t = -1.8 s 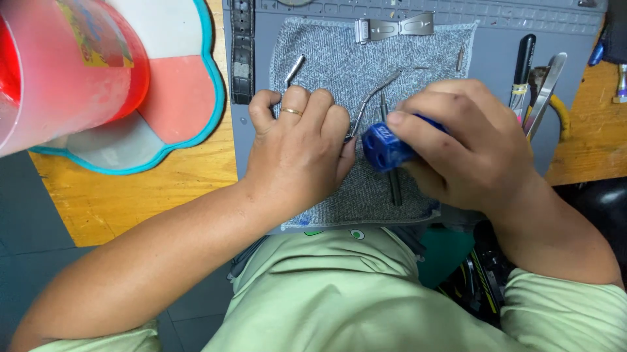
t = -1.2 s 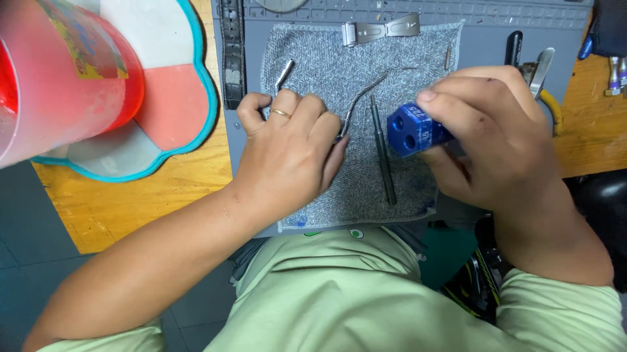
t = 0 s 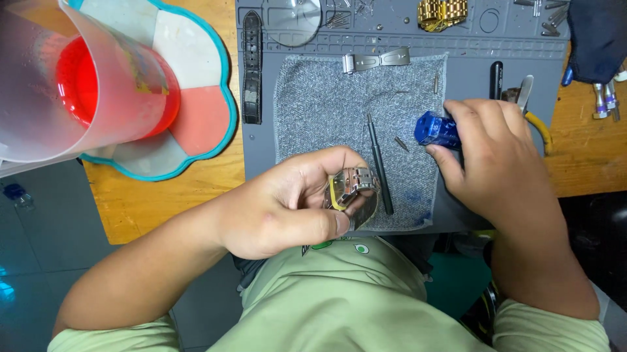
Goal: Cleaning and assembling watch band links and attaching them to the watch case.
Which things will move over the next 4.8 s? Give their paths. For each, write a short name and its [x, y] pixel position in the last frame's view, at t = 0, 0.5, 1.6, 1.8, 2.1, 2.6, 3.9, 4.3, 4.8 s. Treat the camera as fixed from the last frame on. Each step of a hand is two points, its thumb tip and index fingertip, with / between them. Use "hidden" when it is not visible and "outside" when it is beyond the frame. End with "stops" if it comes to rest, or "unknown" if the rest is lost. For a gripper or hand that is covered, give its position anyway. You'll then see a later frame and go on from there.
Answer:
steel wristwatch with link band: [349, 186] [345, 137] [342, 160] [340, 160] [342, 159] [356, 159] [346, 166] [353, 169] [356, 184]
blue hexagonal metal tool: [438, 131] hidden hidden hidden hidden hidden [453, 143] stops
left hand: [341, 226]/[359, 203] [344, 157]/[352, 120] [336, 168]/[338, 175] [337, 170]/[336, 177] [337, 165]/[345, 146] [344, 161]/[344, 127] [350, 185]/[351, 149] [359, 179]/[361, 142] [361, 185]/[342, 182]
right hand: [434, 145]/[447, 102] [391, 151]/[373, 133] [378, 177]/[388, 144] [373, 175]/[384, 152] [380, 186]/[393, 165] [376, 182]/[398, 176] [379, 189]/[382, 186] [374, 180]/[381, 163] [380, 187]/[377, 180]

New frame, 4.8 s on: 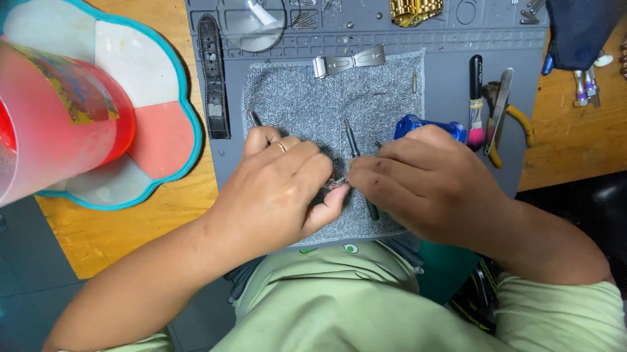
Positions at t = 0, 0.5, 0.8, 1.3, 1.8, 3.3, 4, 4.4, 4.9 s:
steel wristwatch with link band: [335, 184] [340, 185] [328, 184] [325, 179] stops
steel tweezers: [499, 110] [499, 110] [509, 102] [367, 193] [347, 190] hidden hidden hidden hidden
left hand: [340, 184]/[319, 183] [331, 189]/[319, 185] [325, 183]/[315, 177] [322, 179]/[313, 167] [318, 180]/[309, 163] [318, 171]/[308, 167] [320, 180]/[310, 167] [319, 178]/[309, 167] [320, 175]/[309, 169]
right hand: [360, 186]/[356, 178] [459, 145]/[465, 134] [506, 98]/[516, 89] [363, 199]/[363, 190] [336, 196]/[331, 180] [331, 192]/[321, 184] stops

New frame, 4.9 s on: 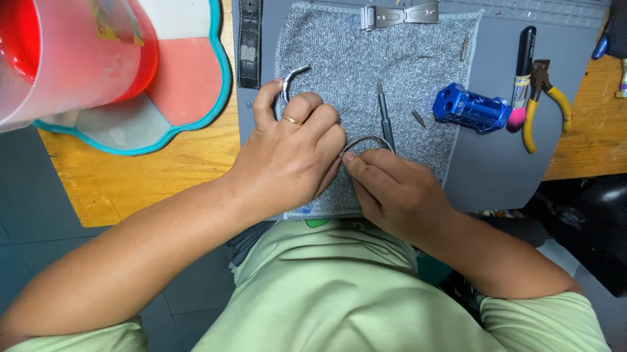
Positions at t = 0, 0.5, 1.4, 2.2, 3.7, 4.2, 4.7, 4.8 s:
blue hexagonal metal tool: [471, 109] [471, 109] [471, 109] [378, 155] [378, 174] [381, 170] [383, 179] [381, 180]
steel tweezers: hidden hidden [544, 67] [491, 107] stops
right hand: [354, 171]/[345, 159] [356, 176]/[344, 160] [474, 107]/[490, 95] [377, 167]/[390, 121] [365, 186]/[366, 166] [377, 180]/[370, 175] [374, 185]/[372, 178] [371, 185]/[368, 180]

